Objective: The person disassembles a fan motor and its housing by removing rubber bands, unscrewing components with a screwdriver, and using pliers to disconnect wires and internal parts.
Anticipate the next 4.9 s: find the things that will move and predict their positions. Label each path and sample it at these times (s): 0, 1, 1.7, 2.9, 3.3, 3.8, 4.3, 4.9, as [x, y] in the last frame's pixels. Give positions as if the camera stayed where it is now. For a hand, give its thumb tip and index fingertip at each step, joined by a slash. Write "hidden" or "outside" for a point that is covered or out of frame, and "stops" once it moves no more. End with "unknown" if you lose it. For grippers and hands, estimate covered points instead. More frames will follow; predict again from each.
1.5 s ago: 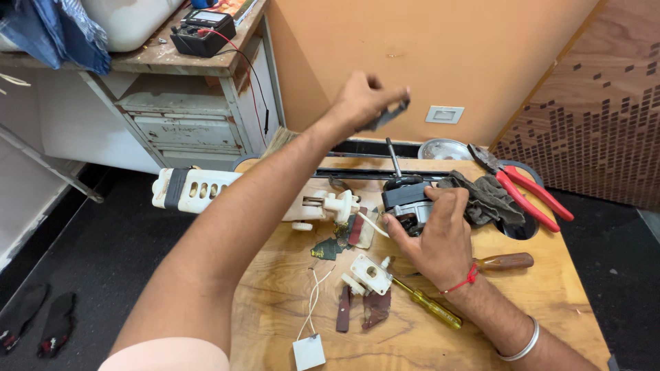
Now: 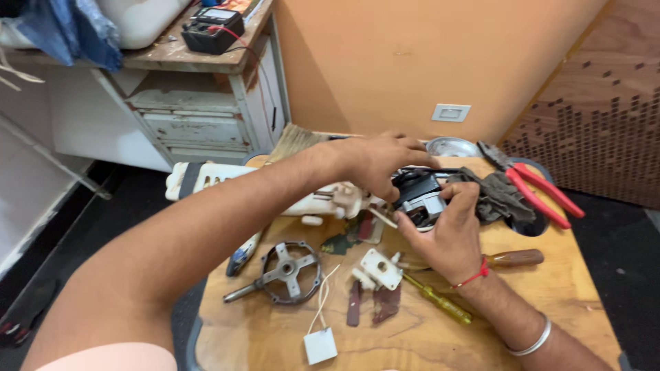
black and silver fan motor: [419, 199] [421, 202] [424, 194] [420, 183] [420, 182] [418, 185] [418, 185] [423, 189]
left hand: [392, 199]/[438, 167] [386, 203]/[433, 181] [380, 177]/[445, 174] [407, 142]/[426, 141] [398, 139]/[425, 139] [381, 167]/[423, 153] [375, 176]/[427, 152] [384, 191]/[448, 161]
right hand: [400, 216]/[449, 189] [407, 217]/[454, 185] [424, 215]/[454, 181] [425, 214]/[454, 181] [423, 213]/[454, 184] [425, 215]/[451, 181] [426, 211]/[449, 175] [449, 217]/[448, 176]

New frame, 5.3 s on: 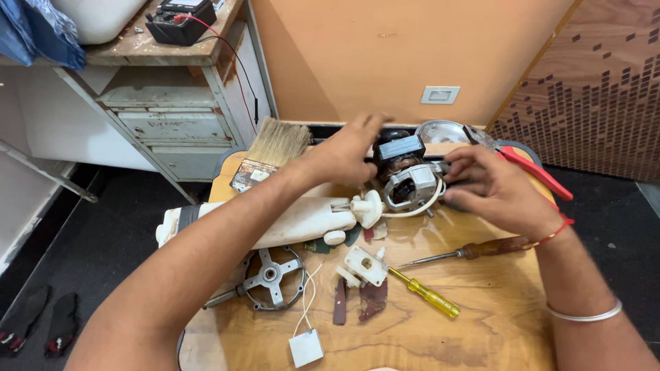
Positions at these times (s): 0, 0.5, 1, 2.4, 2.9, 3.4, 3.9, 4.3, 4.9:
black and silver fan motor: [405, 171] [401, 167] [409, 182] [394, 216] stops
white plastic fan neck housing: [284, 222] [273, 215] [259, 171] [252, 165] stops
green sandpaper scrap with yellow print: [317, 246] [317, 246] [317, 246] [332, 234] [299, 222] [261, 208] [268, 205] [301, 174] [308, 178]
dark green sandpaper scrap: [351, 235] [351, 235] [351, 235] [351, 235] [351, 235] [338, 217] [324, 197] [332, 204] [355, 189]
left hand: [371, 170]/[390, 121] [295, 245]/[295, 188] [260, 201]/[279, 154] [329, 252]/[325, 230] [323, 241]/[310, 234] [254, 192]/[252, 196] [264, 189]/[265, 193] [303, 173]/[308, 179] [314, 188]/[312, 193]
right hand: [451, 195]/[449, 162] [399, 163]/[387, 109] [388, 168]/[400, 150] [374, 256]/[366, 240] [366, 238]/[359, 228] [328, 231]/[333, 225] [336, 197]/[334, 184] [347, 207]/[339, 185] [372, 187]/[368, 186]

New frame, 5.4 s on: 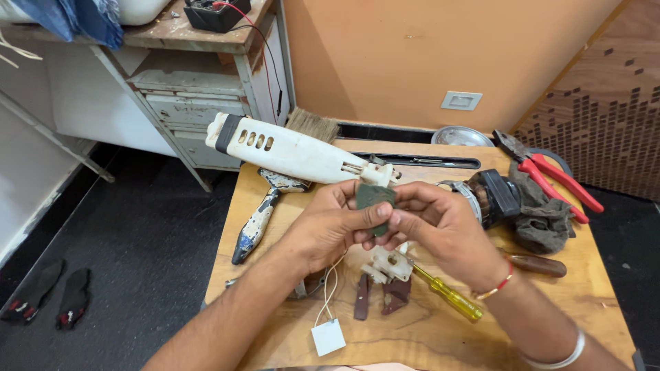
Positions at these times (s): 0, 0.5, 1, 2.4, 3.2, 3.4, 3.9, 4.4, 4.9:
green sandpaper scrap with yellow print: [373, 206] [497, 144] [480, 158] stops
dark green sandpaper scrap: [376, 205] [497, 144] [480, 158] stops
white square capacitor with wires: [328, 337] [328, 337] [328, 337] [328, 337] [328, 337] [328, 335] [324, 212] [326, 206] [433, 236]
left hand: [387, 209]/[383, 200] [386, 226]/[368, 217] [350, 243]/[346, 230] [14, 184]/[4, 192] [337, 252]/[331, 241] [343, 243]/[339, 236] [329, 191]/[325, 193] [347, 178]/[348, 180] [72, 119]/[77, 113]
right hand: [397, 215]/[385, 203] [510, 147]/[504, 143] [511, 133]/[526, 127] [392, 277]/[410, 248] [391, 277]/[410, 251] [392, 277]/[408, 247] [390, 275]/[408, 237] [336, 214]/[344, 202] [458, 183]/[436, 209]

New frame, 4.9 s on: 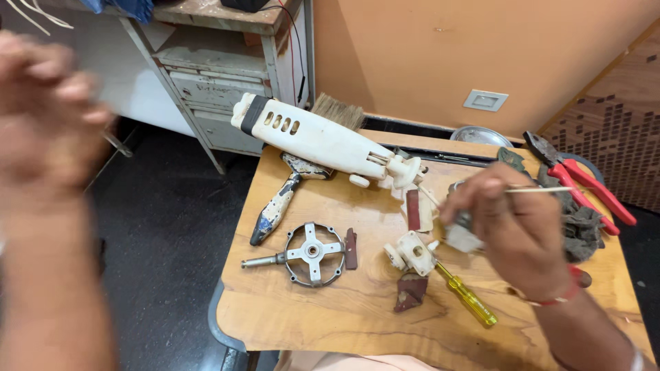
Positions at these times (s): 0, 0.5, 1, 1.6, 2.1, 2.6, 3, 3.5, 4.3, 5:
white square capacitor with wires: [463, 237] [574, 173] [402, 158] [243, 186] [279, 198] stops
white plastic gearbox: [412, 254] [412, 254] [412, 254] [404, 259] [385, 239] [304, 190] [265, 168] [274, 171] stops
torn maroon sandpaper piece: [410, 293] [410, 293] [410, 293] [410, 293] [410, 293] [410, 293] [410, 293] [410, 293] [456, 284] [466, 280]
left hand: [105, 89]/[110, 83] [118, 287]/[104, 257] [245, 182]/[235, 161] [255, 180]/[252, 176] [270, 183]/[267, 171] [304, 205]/[296, 171] [256, 168]/[257, 163] [262, 169]/[247, 151] [398, 263]/[396, 254] [237, 215]/[238, 210]
right hand: [495, 184]/[466, 209] [621, 92]/[575, 121] [446, 113]/[430, 140] [392, 245]/[401, 212] [386, 266]/[383, 217] [311, 235]/[320, 175] [352, 269]/[345, 224] [432, 257]/[433, 233] [455, 311]/[455, 282] [472, 305]/[471, 269]

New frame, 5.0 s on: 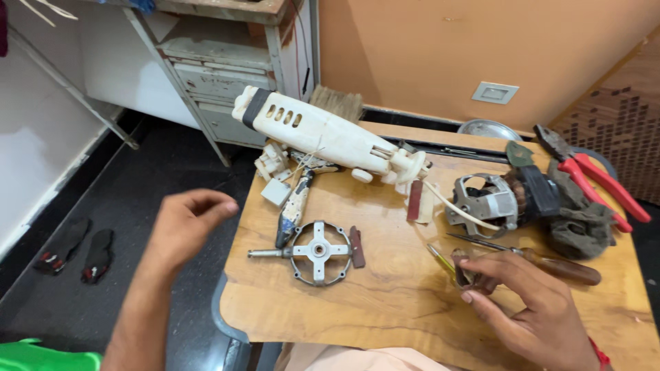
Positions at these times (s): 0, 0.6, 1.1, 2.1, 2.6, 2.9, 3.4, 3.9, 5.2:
narrow maroon sandpaper strip: [357, 247] [357, 247] [357, 247] [357, 247] [358, 243] [362, 240] [361, 227] [512, 124] [535, 155]
torn maroon sandpaper piece: [463, 271] [435, 246] [486, 255] [398, 205] [298, 186] [313, 195] [325, 190] [513, 121] [535, 155]
folded red and beige sandpaper: [420, 201] [420, 201] [423, 199] [400, 234] [299, 193] [314, 200] [328, 197] [512, 126] [537, 157]
left hand: [234, 205]/[235, 200] [313, 210]/[309, 203] [420, 214]/[404, 213] [396, 226]/[401, 220] [301, 198]/[301, 198] [313, 208]/[305, 211] [330, 203]/[328, 199] [465, 183]/[472, 151] [424, 200]/[415, 188]
right hand: [469, 295]/[468, 260] [440, 276]/[438, 245] [482, 282]/[495, 273] [417, 243]/[416, 234] [365, 254]/[364, 226] [373, 246]/[378, 237] [373, 243]/[376, 237] [519, 149]/[546, 129] [576, 151]/[581, 136]

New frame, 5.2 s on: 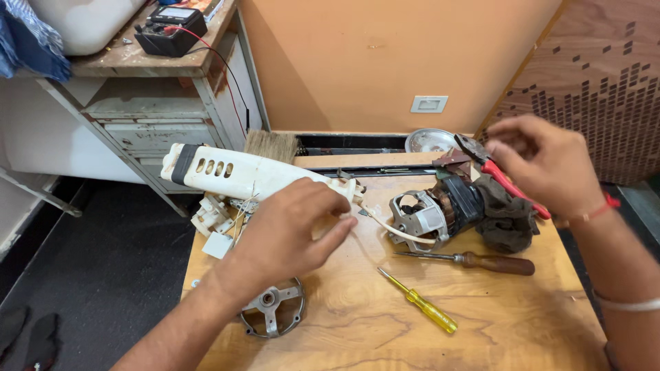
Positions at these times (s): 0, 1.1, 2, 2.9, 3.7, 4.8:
black and silver fan motor: [435, 213] [444, 217] [466, 213] [448, 223] [436, 228] [443, 242]
white plastic fan neck housing: [253, 176] [253, 176] [270, 170] [276, 192] [264, 180] [264, 180]
left hand: [354, 226]/[345, 215] [431, 253]/[422, 197] [417, 261]/[407, 181] [417, 265]/[432, 193] [340, 205]/[342, 164] [362, 244]/[362, 195]
right hand: [486, 152]/[488, 137] [453, 251]/[440, 184] [478, 240]/[462, 177] [447, 196]/[461, 190] [444, 197]/[454, 191] [456, 245]/[451, 221]

